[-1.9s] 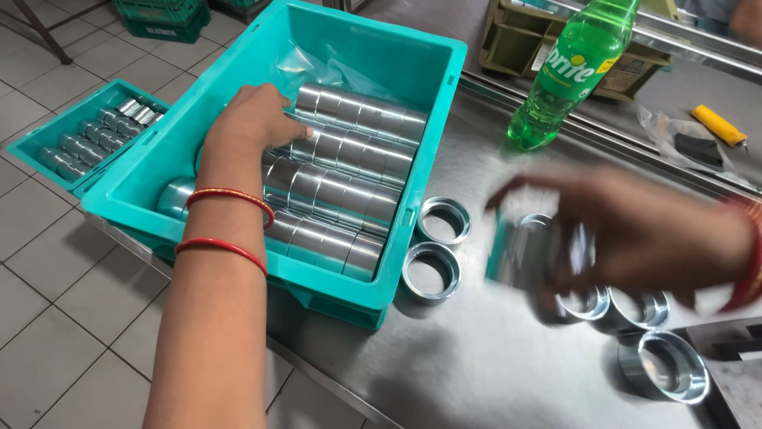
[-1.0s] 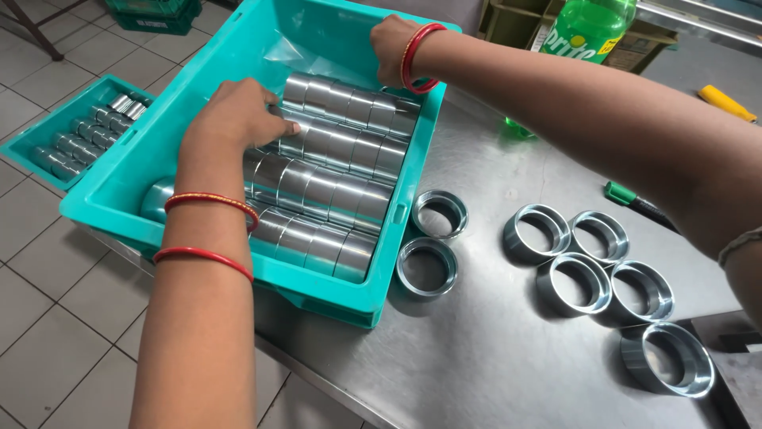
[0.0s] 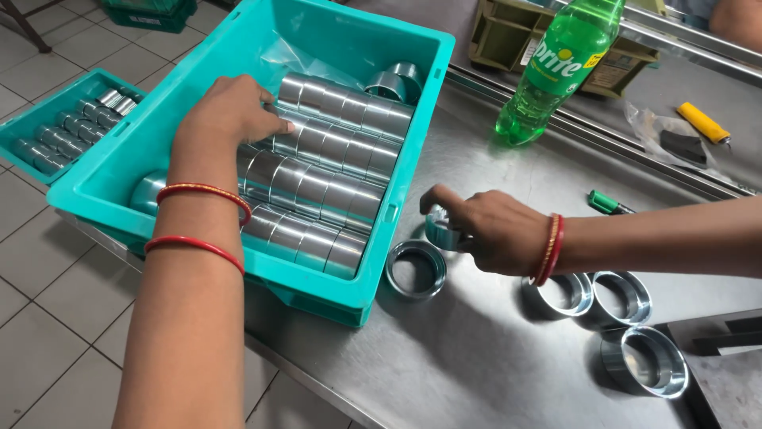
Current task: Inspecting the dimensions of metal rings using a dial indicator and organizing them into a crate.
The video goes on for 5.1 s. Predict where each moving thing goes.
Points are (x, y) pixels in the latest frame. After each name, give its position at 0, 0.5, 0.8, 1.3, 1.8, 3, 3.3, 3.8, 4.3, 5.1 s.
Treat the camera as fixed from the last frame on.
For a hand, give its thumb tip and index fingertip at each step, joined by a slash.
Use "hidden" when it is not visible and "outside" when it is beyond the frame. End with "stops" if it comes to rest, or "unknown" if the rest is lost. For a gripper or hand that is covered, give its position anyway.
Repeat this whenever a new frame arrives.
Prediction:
shiny metal ring: (443, 228) (413, 254) (523, 276) (339, 64) hidden (284, 83) stops
shiny metal ring: (416, 269) (410, 271) (493, 285) (324, 69) hidden (265, 78) stops
shiny metal ring: (645, 361) (645, 361) (645, 361) (645, 361) (645, 361) (665, 384) (614, 276) (646, 356) (404, 17) (362, 67)
shiny metal ring: (560, 293) (560, 293) (560, 293) (560, 293) (560, 293) (560, 293) (574, 290) (598, 340) (384, 17) (344, 76)
left hand: (291, 134)/(267, 104) (289, 131)/(263, 97) (288, 132)/(260, 95) (279, 132)/(237, 86) (261, 110)/(225, 68) (242, 111)/(232, 89) (244, 109)/(232, 89) (246, 109)/(237, 100) (256, 104)/(242, 94) (255, 111)/(240, 103)
right hand: (470, 237)/(431, 210) (430, 305)/(400, 291) (524, 311)/(447, 267) (349, 82)/(292, 39) (280, 85)/(258, 74) outside/(630, 358) (603, 318)/(586, 267) (607, 374)/(564, 266) (390, 48)/(407, 31) (359, 57)/(366, 41)

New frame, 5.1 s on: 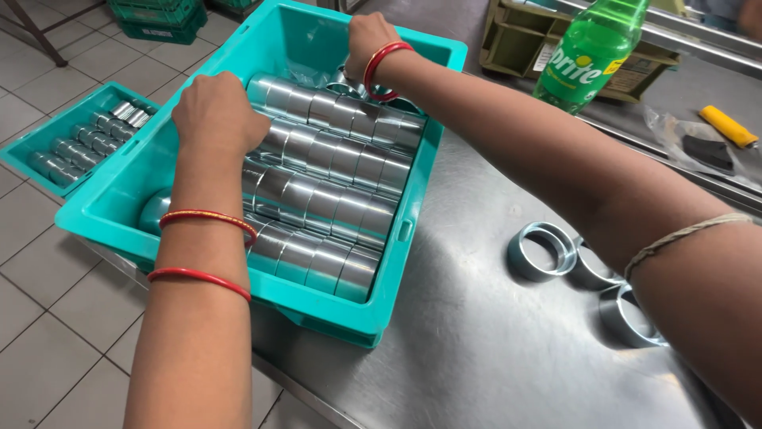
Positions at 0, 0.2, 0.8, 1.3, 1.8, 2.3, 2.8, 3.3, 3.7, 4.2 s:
shiny metal ring: (543, 251) (543, 251) (543, 249) (614, 241) (601, 226) (623, 113) (308, 26) (308, 43) (308, 59) (308, 91)
shiny metal ring: (595, 265) (595, 265) (595, 265) (604, 262) (593, 250) (608, 159) (294, 32) (296, 44) (295, 63) (294, 102)
left hand: (252, 124)/(237, 116) (254, 123)/(239, 114) (257, 120)/(247, 110) (254, 123)/(249, 109) (252, 119)/(248, 105) (256, 115)/(243, 106) (241, 93)/(228, 83) (241, 91)/(226, 89) (251, 97)/(232, 90) (235, 56)/(217, 72)
right hand: (358, 67)/(365, 51) (384, 80)/(381, 76) (553, 270)/(527, 251) (626, 260)/(598, 211) (599, 266)/(559, 206) (616, 160)/(616, 58) (311, 60)/(310, 29) (312, 65)/(317, 52) (323, 61)/(326, 60) outside

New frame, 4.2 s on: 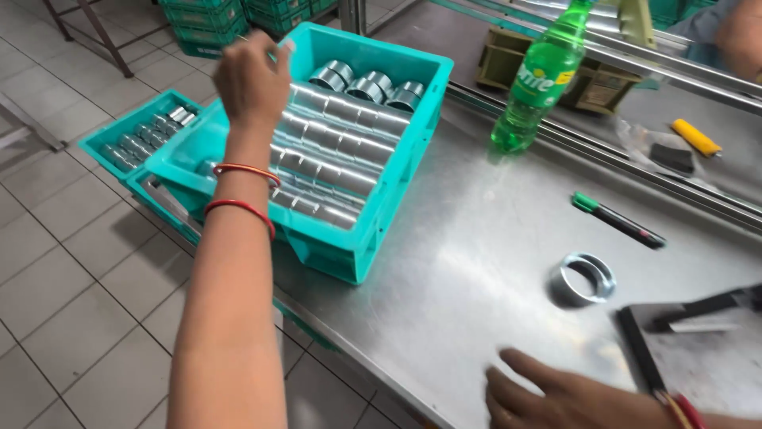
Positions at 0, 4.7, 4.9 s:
left hand: (287, 42)/(272, 54) (321, 59)/(300, 56) (325, 81)/(304, 78)

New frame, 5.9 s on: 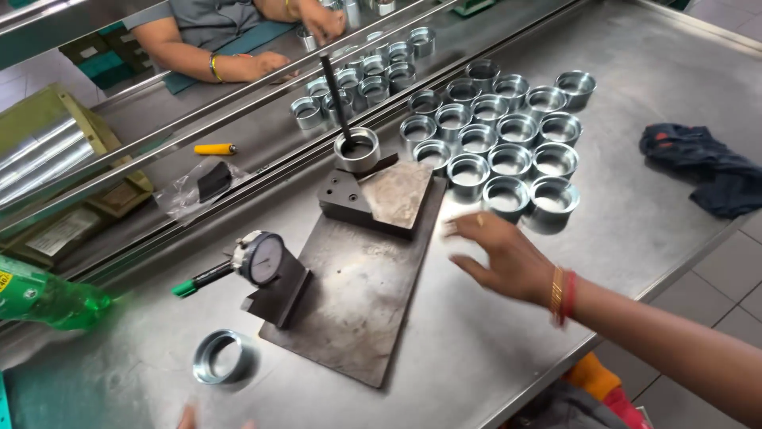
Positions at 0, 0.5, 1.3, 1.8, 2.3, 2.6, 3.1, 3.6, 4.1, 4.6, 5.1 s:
shiny metal ring: (468, 175) (468, 175) (468, 175) (487, 171) (437, 314) (368, 351) (274, 335) (281, 325) (286, 316) stops
right hand: (449, 264)/(441, 237) (407, 237)/(399, 162) (411, 237)/(401, 172) (467, 203)/(471, 173) (457, 331)/(423, 309) (386, 367)/(344, 334) (303, 316)/(293, 305) (310, 307)/(306, 303) (313, 301)/(305, 297) stops

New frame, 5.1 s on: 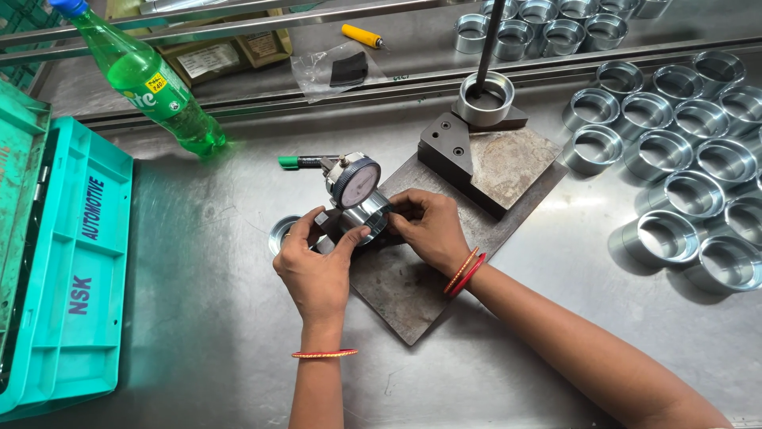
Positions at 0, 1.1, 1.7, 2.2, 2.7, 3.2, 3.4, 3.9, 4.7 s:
shiny metal ring: (286, 236) (286, 236) (225, 261) (218, 264) stops
shiny metal ring: (366, 217) (298, 317) (255, 300) (225, 303) stops
shiny metal ring: (663, 240) (663, 240) (646, 259) (421, 272) (351, 239) (356, 231) (360, 228) (360, 227) (371, 257)
left hand: (369, 230)/(324, 213) (291, 293)/(293, 252) (236, 294)/(228, 276) (414, 311)/(403, 257) (343, 266)/(324, 242) (356, 253)/(312, 222) (359, 250)/(318, 223) (359, 246)/(321, 224) (321, 259)/(279, 245)
right hand: (392, 215)/(386, 207) (384, 302)/(383, 283) (624, 283)/(636, 257) (442, 289)/(425, 249) (376, 232)/(367, 221) (378, 228)/(375, 219) (379, 227)/(375, 217) (380, 225)/(377, 217) (396, 242)/(391, 232)

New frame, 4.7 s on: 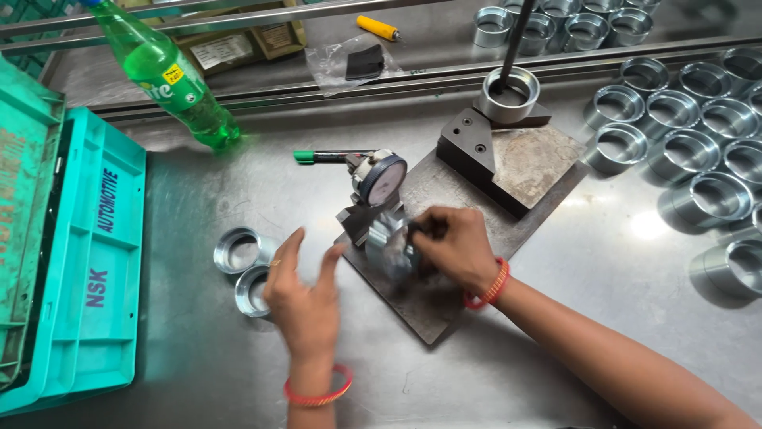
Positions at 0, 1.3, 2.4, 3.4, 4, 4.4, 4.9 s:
shiny metal ring: (392, 245) (298, 280) (267, 288) stops
shiny metal ring: (738, 269) (672, 307) (368, 235) (380, 223) (381, 372) (332, 354) (292, 326)
left hand: (345, 245)/(302, 232) (297, 247)/(267, 231) (365, 265)/(337, 231) (381, 246)/(343, 224) (320, 329)/(291, 304) (340, 328)/(296, 298) (294, 297)/(261, 271)
right hand: (417, 230)/(413, 220) (653, 330)/(662, 312) (395, 230)/(390, 220) (403, 220)/(396, 210) (396, 346)/(396, 335) (490, 224)/(485, 215) (628, 153)/(650, 98)

